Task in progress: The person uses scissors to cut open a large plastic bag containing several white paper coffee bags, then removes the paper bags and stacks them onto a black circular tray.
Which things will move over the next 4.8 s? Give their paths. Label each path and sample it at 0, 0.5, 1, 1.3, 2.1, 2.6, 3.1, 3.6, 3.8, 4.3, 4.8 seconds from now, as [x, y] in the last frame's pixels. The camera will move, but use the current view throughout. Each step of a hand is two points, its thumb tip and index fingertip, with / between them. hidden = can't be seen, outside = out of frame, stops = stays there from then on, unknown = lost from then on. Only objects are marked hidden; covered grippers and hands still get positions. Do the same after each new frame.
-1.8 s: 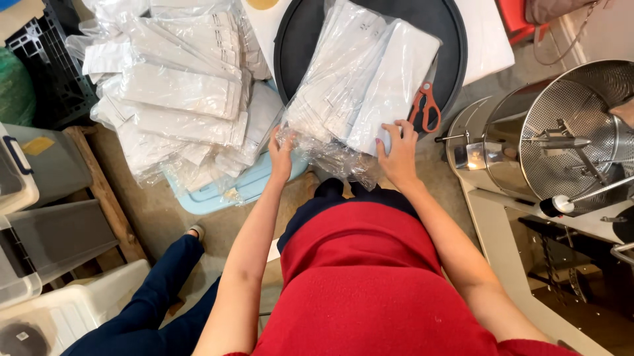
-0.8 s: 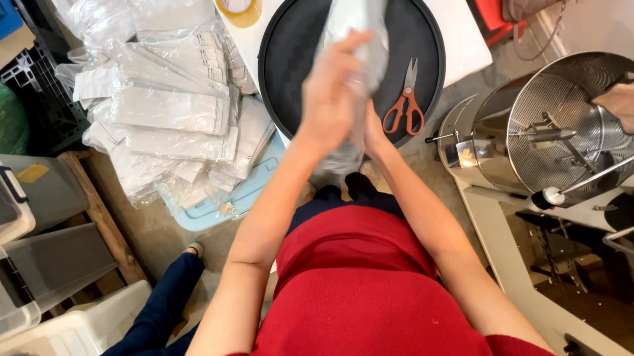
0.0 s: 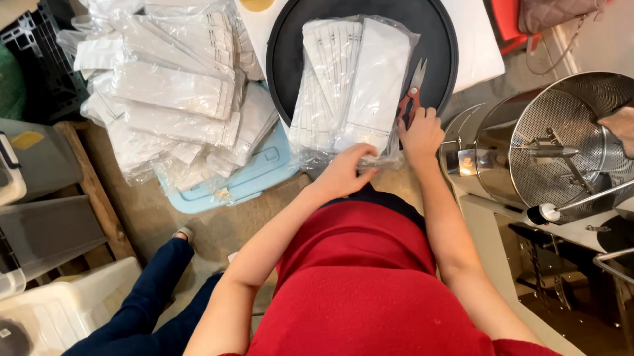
clear plastic bag: [352, 91] [355, 95] [354, 97] [352, 98] [354, 95] [355, 96] [354, 99] [357, 101] stops
red-handled scissors: [413, 95] [414, 92] [426, 95] [423, 89] [416, 92] stops
left hand: [376, 172]/[378, 155] [316, 154]/[323, 158] [322, 160]/[313, 166] [323, 170]/[315, 168] [319, 168]/[316, 164] [322, 169]/[314, 156] [338, 164]/[324, 153] [340, 168]/[322, 153] [342, 169]/[324, 154] [340, 170]/[331, 163] [341, 171]/[333, 167]
right hand: [399, 123]/[418, 117] [406, 122]/[427, 108] [423, 122]/[441, 110] [420, 114]/[440, 102] [326, 162]/[321, 155] [326, 159]/[321, 152] [328, 164]/[324, 162] [328, 169]/[334, 163] [327, 172]/[332, 165] [333, 163]/[333, 160] [328, 168]/[327, 164]

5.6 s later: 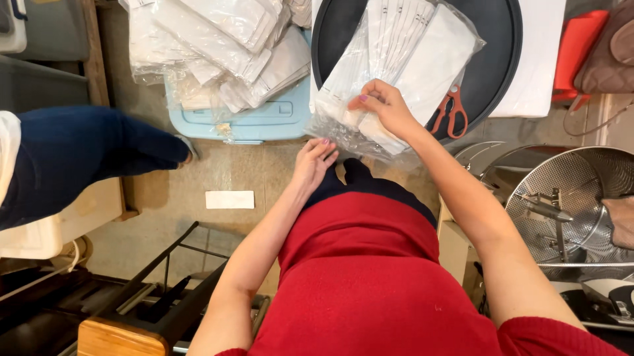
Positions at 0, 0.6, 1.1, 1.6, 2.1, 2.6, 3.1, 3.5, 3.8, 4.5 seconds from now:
clear plastic bag: [394, 79] [394, 81] [393, 84] [394, 86] [393, 88] [397, 89] [395, 92] [394, 98] [394, 104] [399, 94]
stack of white paper coffee bags: [398, 71] [395, 72] [394, 74] [396, 79] [395, 79] [399, 78] [396, 84] [396, 90] [394, 99] [404, 87]
left hand: [328, 141]/[324, 141] [328, 146]/[317, 125] [335, 158]/[316, 131] [336, 160]/[318, 132] [337, 163]/[317, 133] [364, 156]/[357, 153] [375, 156]/[372, 154] [369, 163]/[367, 161] [368, 165]/[366, 161] [373, 159]/[371, 156]
right hand: [358, 97]/[358, 98] [353, 115]/[355, 114] [349, 126]/[352, 124] [337, 148]/[339, 142] [369, 144]/[361, 142] [383, 168]/[394, 148] [396, 178]/[394, 170] [395, 186]/[389, 182] [387, 198]/[382, 193] [412, 175]/[401, 174]

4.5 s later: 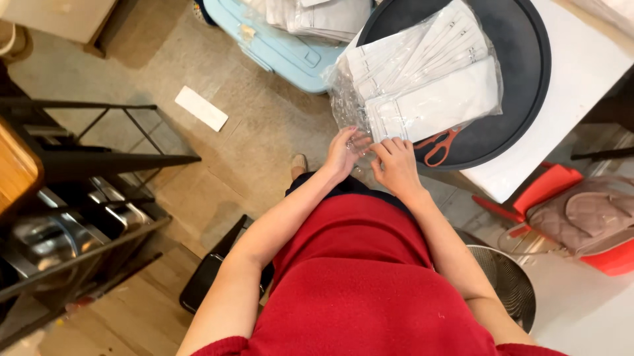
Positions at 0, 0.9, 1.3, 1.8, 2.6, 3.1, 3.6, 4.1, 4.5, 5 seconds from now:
clear plastic bag: [416, 84] [420, 92] [423, 90] [436, 84] [423, 98] [423, 97] [432, 98] [433, 82] [452, 107] [453, 108]
stack of white paper coffee bags: [424, 81] [427, 88] [426, 88] [439, 82] [430, 92] [429, 90] [436, 93] [437, 81] [456, 99] [457, 103]
left hand: [356, 129]/[356, 127] [368, 150]/[366, 145] [390, 154]/[395, 147] [392, 126]/[411, 88] [376, 187]/[377, 154] [362, 123]/[367, 132] [375, 121]/[373, 136] [379, 126]/[372, 114] [375, 156]/[388, 114] [408, 141]/[406, 142]
right hand: [379, 158]/[371, 149] [403, 150]/[401, 146] [417, 150]/[417, 146] [435, 116]/[444, 93] [440, 148]/[436, 142] [417, 160]/[413, 155] [368, 176]/[394, 167] [432, 141]/[430, 147] [481, 180]/[470, 184] [411, 184]/[408, 189]

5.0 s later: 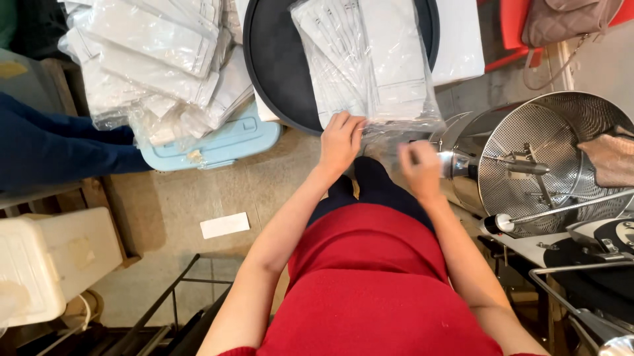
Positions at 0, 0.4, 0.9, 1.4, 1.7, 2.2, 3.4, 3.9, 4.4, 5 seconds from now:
clear plastic bag: [369, 67] [362, 62] [366, 60] [365, 58] [366, 58] [364, 64] [366, 66] [369, 53] [374, 29] [368, 24]
stack of white paper coffee bags: [367, 61] [361, 56] [363, 53] [363, 51] [364, 51] [362, 57] [364, 59] [368, 49] [373, 26] [369, 20]
left hand: [365, 122]/[364, 122] [350, 133]/[357, 128] [362, 147]/[362, 147] [365, 143]/[365, 146] [366, 146]/[366, 148] [359, 154]/[364, 152] [341, 150]/[326, 131] [321, 122]/[324, 125] [322, 86]/[328, 97] [343, 106]/[330, 98]
right hand: [402, 144]/[404, 150] [370, 82]/[387, 54] [381, 92]/[394, 64] [382, 91]/[393, 64] [382, 89]/[394, 63] [380, 132]/[377, 124] [396, 129]/[391, 112] [405, 110]/[417, 77] [400, 99]/[402, 67] [398, 96]/[411, 53]

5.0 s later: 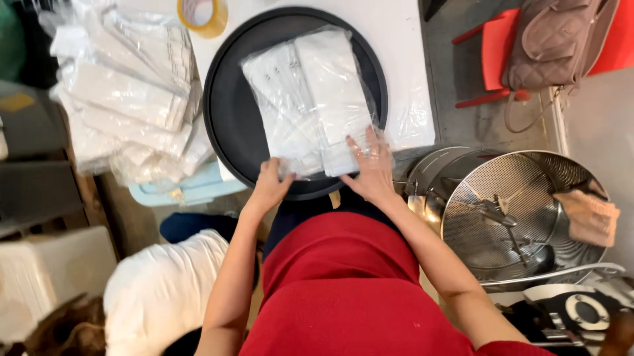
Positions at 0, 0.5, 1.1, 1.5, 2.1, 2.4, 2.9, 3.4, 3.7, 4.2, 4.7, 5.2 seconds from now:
clear plastic bag: [312, 104] [314, 102] [310, 103] [313, 105] [301, 105] [306, 108] [308, 104] [297, 104] [295, 107] [284, 105] [277, 105] [274, 109]
stack of white paper coffee bags: [312, 101] [311, 98] [309, 98] [311, 100] [301, 100] [306, 105] [305, 96] [296, 99] [293, 104] [282, 105] [277, 105] [270, 109]
left hand: [292, 176]/[282, 165] [158, 87]/[150, 97] [146, 84]/[147, 112] [138, 73]/[129, 98] [121, 72]/[129, 74] [131, 91]/[131, 100] [282, 174]/[284, 128] [286, 175]/[287, 156] [262, 111]/[253, 111] [263, 107]/[251, 97] [261, 106]/[255, 94] [237, 76]/[262, 94]
right hand: [340, 173]/[347, 138] [327, 157]/[350, 126] [324, 157]/[342, 137] [366, 153]/[347, 148] [326, 149]/[321, 154] [319, 168]/[317, 149] [316, 115]/[364, 96] [303, 103]/[358, 101] [298, 105]/[337, 105] [275, 103]/[308, 100] [270, 105]/[298, 105] [265, 112]/[296, 108]

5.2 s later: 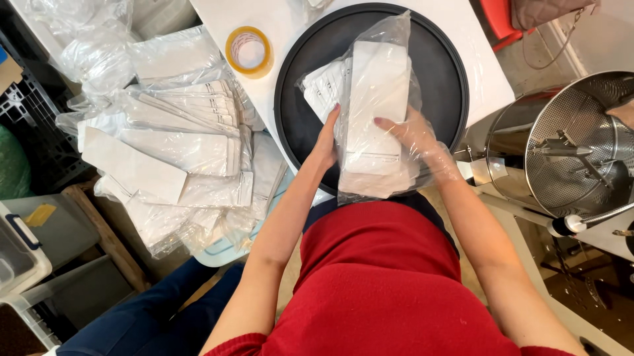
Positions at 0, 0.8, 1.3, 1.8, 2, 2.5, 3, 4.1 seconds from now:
clear plastic bag: [374, 117] [371, 120] [379, 97] [366, 95] [365, 96] [342, 81] [353, 98] [397, 100]
stack of white paper coffee bags: [371, 119] [373, 120] [375, 130] [370, 128] [382, 144] [420, 173] [521, 231] [351, 115]
left hand: [343, 95]/[345, 108] [341, 105]/[345, 109] [352, 51]/[351, 70] [321, 42]/[323, 51] [303, 19]/[315, 30] [278, 34]/[277, 22] [297, 40]/[297, 37] [334, 140]/[322, 121]
right hand: [372, 122]/[389, 109] [407, 102]/[391, 109] [406, 121]/[401, 115] [391, 126]/[384, 130] [388, 133]/[376, 134] [443, 160]/[420, 169] [546, 226]/[524, 221] [353, 147]/[378, 121]

